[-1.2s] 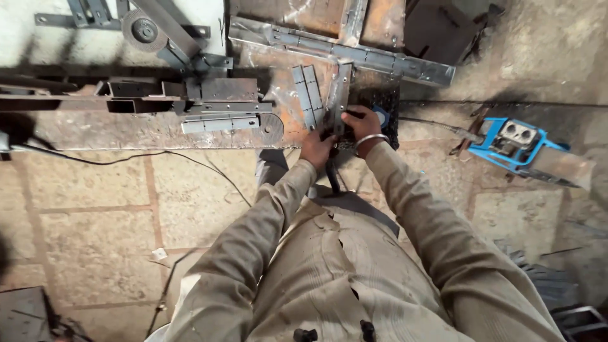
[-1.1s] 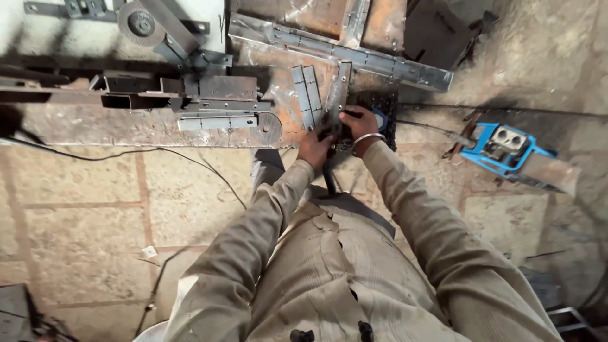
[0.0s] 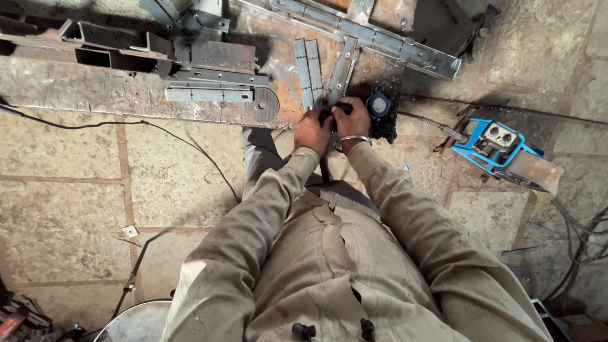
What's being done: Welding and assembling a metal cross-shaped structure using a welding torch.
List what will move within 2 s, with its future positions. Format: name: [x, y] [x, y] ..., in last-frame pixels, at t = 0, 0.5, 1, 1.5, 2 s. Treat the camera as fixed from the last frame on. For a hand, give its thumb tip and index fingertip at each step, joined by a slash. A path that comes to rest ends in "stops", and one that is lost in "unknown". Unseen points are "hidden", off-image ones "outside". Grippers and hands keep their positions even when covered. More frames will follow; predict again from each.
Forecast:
black marker pen: [343, 107] [346, 108] [348, 96] [354, 93] [353, 91]
right hand: [334, 107]/[340, 100] [337, 106]/[344, 102] [341, 96]/[346, 88] [343, 92]/[348, 86] [343, 92]/[347, 86]

